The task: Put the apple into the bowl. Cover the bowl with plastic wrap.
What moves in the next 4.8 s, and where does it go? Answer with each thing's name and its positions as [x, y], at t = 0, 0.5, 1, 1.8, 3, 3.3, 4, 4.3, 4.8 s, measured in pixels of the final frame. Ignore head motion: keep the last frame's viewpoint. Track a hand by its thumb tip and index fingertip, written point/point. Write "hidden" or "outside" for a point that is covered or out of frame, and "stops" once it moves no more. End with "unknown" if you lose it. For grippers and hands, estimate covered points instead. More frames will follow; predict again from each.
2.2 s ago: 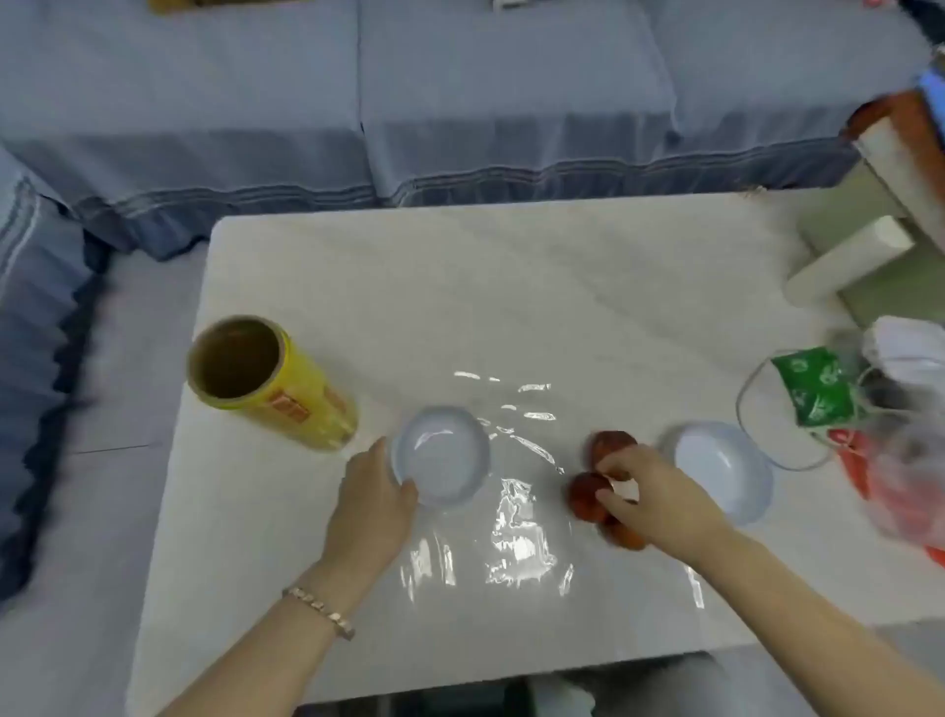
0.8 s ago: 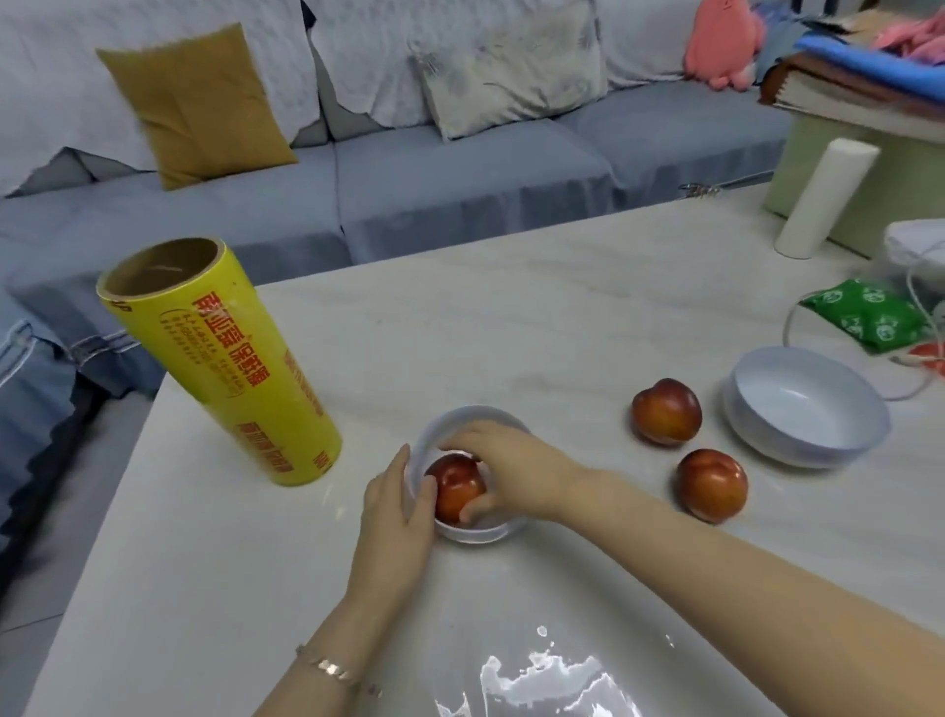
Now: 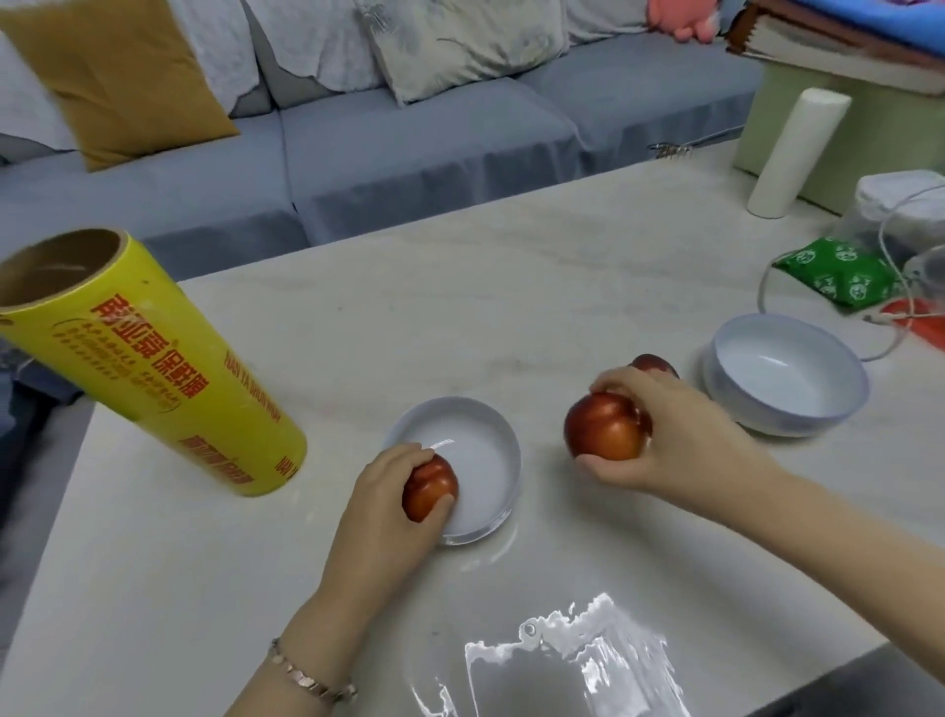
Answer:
small pale blue bowl: [453, 469] [453, 469] [448, 458] [426, 360] stops
wide pale blue bowl: [784, 374] [784, 374] [784, 374] [786, 373] [457, 513] [447, 519] [408, 543] stops
small dark red apple: [428, 486] [430, 487] [402, 370] stops
small orange-red apple: [605, 427] [475, 459] [451, 356] stops
large dark red apple: [653, 375] [653, 375] [653, 375] [653, 375] [640, 387] [537, 428] [431, 519] [416, 541] [416, 541]
yellow plastic wrap roll: [155, 367] [155, 367] [155, 367] [155, 367] [155, 367] [155, 367] [155, 367] [172, 377] [279, 534]
left hand: [446, 497]/[439, 453] [445, 498]/[437, 452] [426, 504]/[409, 449] [471, 457]/[466, 413] [411, 544]/[408, 484] [405, 539]/[398, 487] [277, 471]/[122, 475] [221, 382]/[112, 342] [198, 469]/[210, 429]
right hand: [576, 465]/[582, 390] [463, 483]/[459, 432] [552, 464]/[542, 424] [807, 406]/[842, 420] [610, 415]/[655, 355] [521, 472]/[533, 380] [429, 536]/[414, 440] [445, 475]/[432, 433] [165, 551]/[227, 413]

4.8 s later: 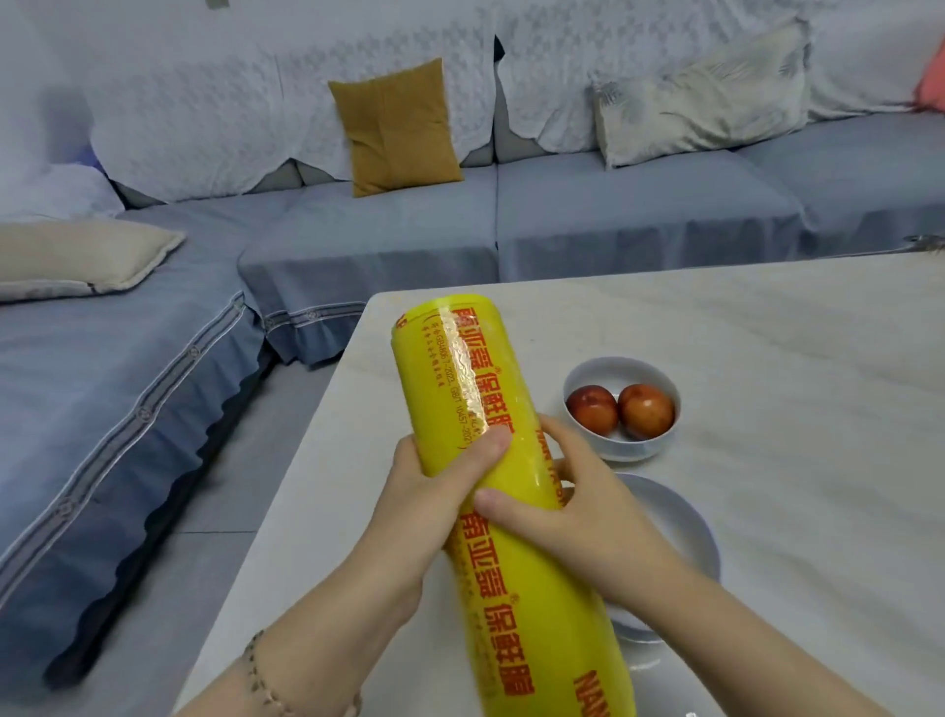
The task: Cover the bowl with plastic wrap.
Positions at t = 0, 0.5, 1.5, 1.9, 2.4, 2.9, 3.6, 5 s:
yellow plastic wrap roll: [509, 517] [540, 564] [504, 605] [495, 597] [476, 566] [497, 565] [522, 471] [543, 426]
clear plastic wrap sheet: hidden hidden hidden [607, 455] [594, 468] [590, 490] [607, 424] [589, 486]
left hand: [501, 441]/[474, 413] [559, 534]/[519, 437] [540, 622]/[498, 468] [532, 605]/[476, 451] [535, 557]/[453, 425] [561, 538]/[464, 426] [568, 501]/[488, 409] [597, 488]/[504, 316]
right hand: [465, 495]/[502, 405] [621, 449]/[611, 407] [597, 455]/[602, 475] [608, 445]/[615, 468] [559, 533]/[591, 510] [559, 561]/[587, 573] [575, 507]/[622, 507] [608, 477]/[594, 520]

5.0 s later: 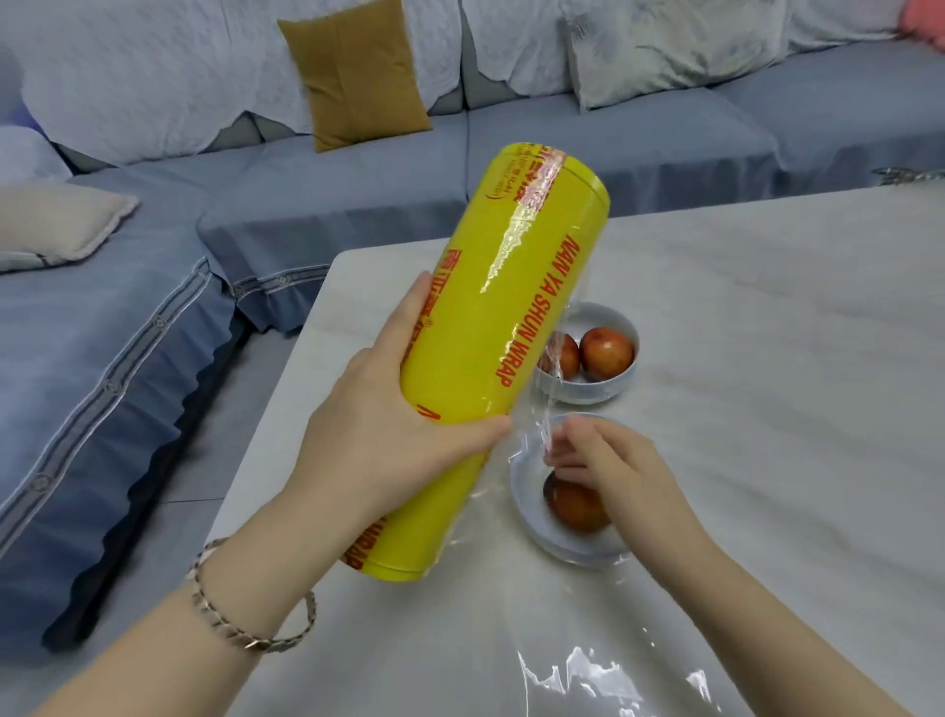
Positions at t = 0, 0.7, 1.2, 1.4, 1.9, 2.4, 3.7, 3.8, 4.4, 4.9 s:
yellow plastic wrap roll: [475, 359] [576, 439] [565, 470] [516, 481] [498, 479] [500, 478] [461, 495] [444, 514] [454, 528] [423, 543]
clear plastic wrap sheet: [534, 421] [612, 441] [668, 455] [646, 464] [599, 482] [600, 487] [583, 490] [575, 513] [590, 521] [582, 516]
left hand: [529, 417]/[431, 248] [615, 355]/[529, 290] [583, 368]/[527, 314] [575, 396]/[474, 313] [573, 408]/[469, 324] [567, 403]/[470, 327] [508, 440]/[437, 386] [506, 461]/[412, 395] [491, 459]/[419, 410] [480, 481]/[400, 408]
right hand: [551, 411]/[541, 454] [650, 349]/[614, 379] [719, 395]/[710, 428] [733, 412]/[723, 439] [681, 460]/[663, 478] [666, 459]/[676, 489] [661, 462]/[658, 497] [664, 468]/[652, 499] [680, 464]/[659, 480] [686, 470]/[667, 489]

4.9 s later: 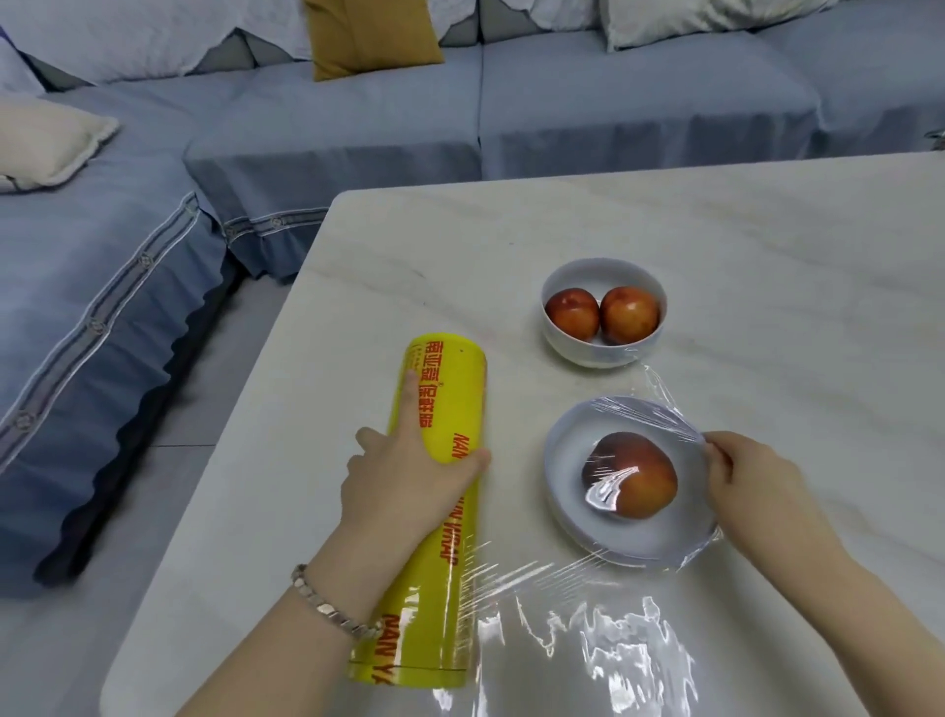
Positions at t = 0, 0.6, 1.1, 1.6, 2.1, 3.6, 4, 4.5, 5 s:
yellow plastic wrap roll: [427, 506] [446, 497] [452, 513] [445, 515] [444, 513] stops
clear plastic wrap sheet: [594, 485] [591, 486] [597, 489] [591, 494] [595, 494] [591, 495] [596, 495] [613, 482] [608, 483]
left hand: [491, 444]/[406, 362] [500, 423]/[414, 350] [494, 422]/[420, 393] [491, 409]/[413, 362] [489, 406]/[411, 362] [481, 395]/[412, 365] [473, 396]/[409, 366] stops
right hand: [712, 444]/[687, 462] [505, 372]/[507, 338] [500, 386]/[515, 394] [502, 381]/[519, 380] [534, 376]/[492, 384] [518, 421]/[485, 433] [468, 463]/[490, 467] [493, 466]/[524, 450] [519, 480]/[463, 499]

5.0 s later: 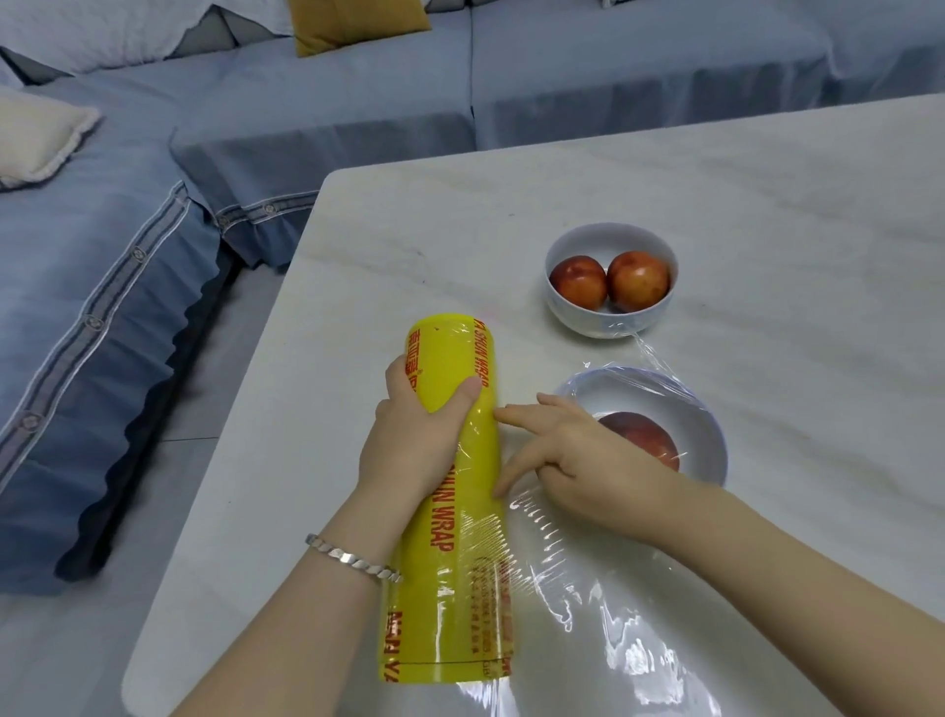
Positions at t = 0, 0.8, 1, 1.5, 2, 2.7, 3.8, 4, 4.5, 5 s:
wide pale blue bowl: [635, 451] [635, 451] [635, 451] [635, 451] [635, 451] [635, 451] [635, 455] [625, 467] [632, 485] [632, 485]
yellow plastic wrap roll: [447, 492] [451, 495] [449, 497] [420, 432] [429, 428] [422, 431] [367, 218] stops
clear plastic wrap sheet: [623, 455] [625, 462] [625, 462] [622, 461] [625, 452] [636, 455] [636, 455] [636, 455] [634, 484] [638, 485]
left hand: [475, 371]/[408, 346] [484, 374]/[408, 342] [497, 424]/[418, 392] [454, 380]/[403, 374] [465, 378]/[407, 375] [445, 382]/[403, 379] [437, 261]/[324, 217] [441, 279]/[324, 251] [559, 439]/[537, 439] [545, 374]/[537, 388]
right hand: [530, 456]/[473, 479] [505, 501]/[522, 526] [503, 489]/[511, 482] [498, 473]/[493, 492] [469, 489]/[516, 498] [507, 474]/[506, 325] [695, 394]/[664, 392] [700, 426]/[689, 398] [623, 375]/[593, 353] [577, 425]/[604, 433]

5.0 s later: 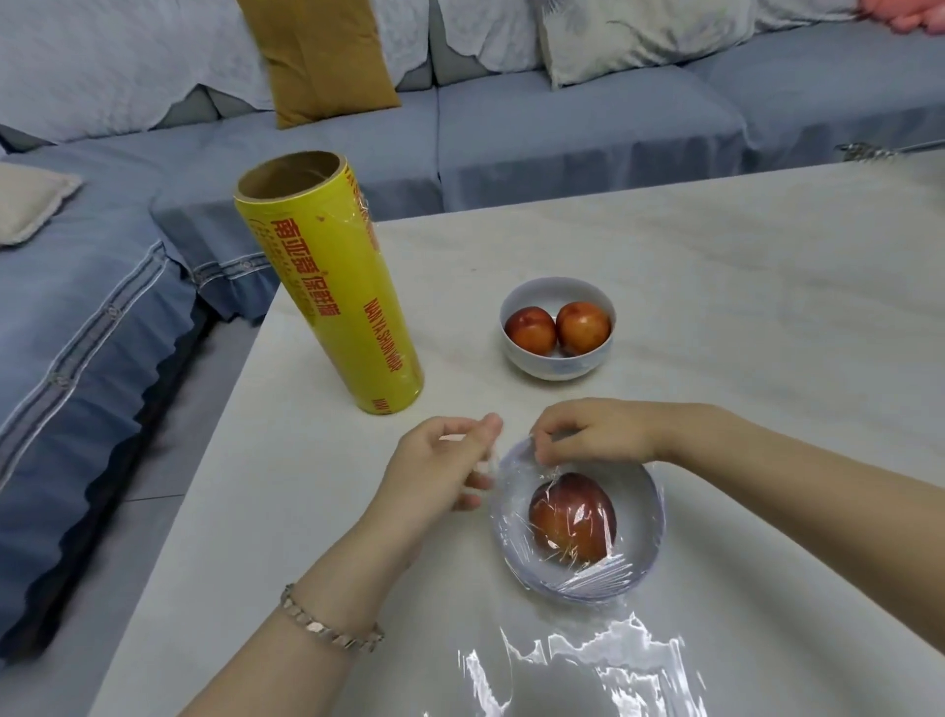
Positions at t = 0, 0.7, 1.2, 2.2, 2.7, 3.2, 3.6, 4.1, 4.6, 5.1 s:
wide pale blue bowl: [577, 514] [577, 514] [577, 514] [563, 520] [561, 522] [557, 522] [557, 522] [564, 521] [559, 518] [545, 496]
clear plastic wrap sheet: [573, 512] [573, 506] [574, 507] [563, 507] [559, 510] [555, 513] [559, 519] [576, 514] [570, 509] [555, 490]
left hand: [494, 414]/[489, 428] [490, 427]/[499, 452] [511, 430]/[519, 461] [494, 403]/[502, 430] [479, 395]/[489, 411] [464, 410]/[479, 430] [462, 471]/[475, 463] [622, 600]/[567, 414] [623, 592]/[573, 415] [654, 493]/[514, 413]
right hand: [526, 461]/[551, 467] [547, 436]/[564, 440] [554, 440]/[563, 447] [562, 416]/[574, 446] [563, 388]/[565, 409] [560, 398]/[564, 430] [563, 401]/[574, 457] [607, 421]/[615, 443] [634, 414]/[635, 426] [627, 420]/[609, 466]

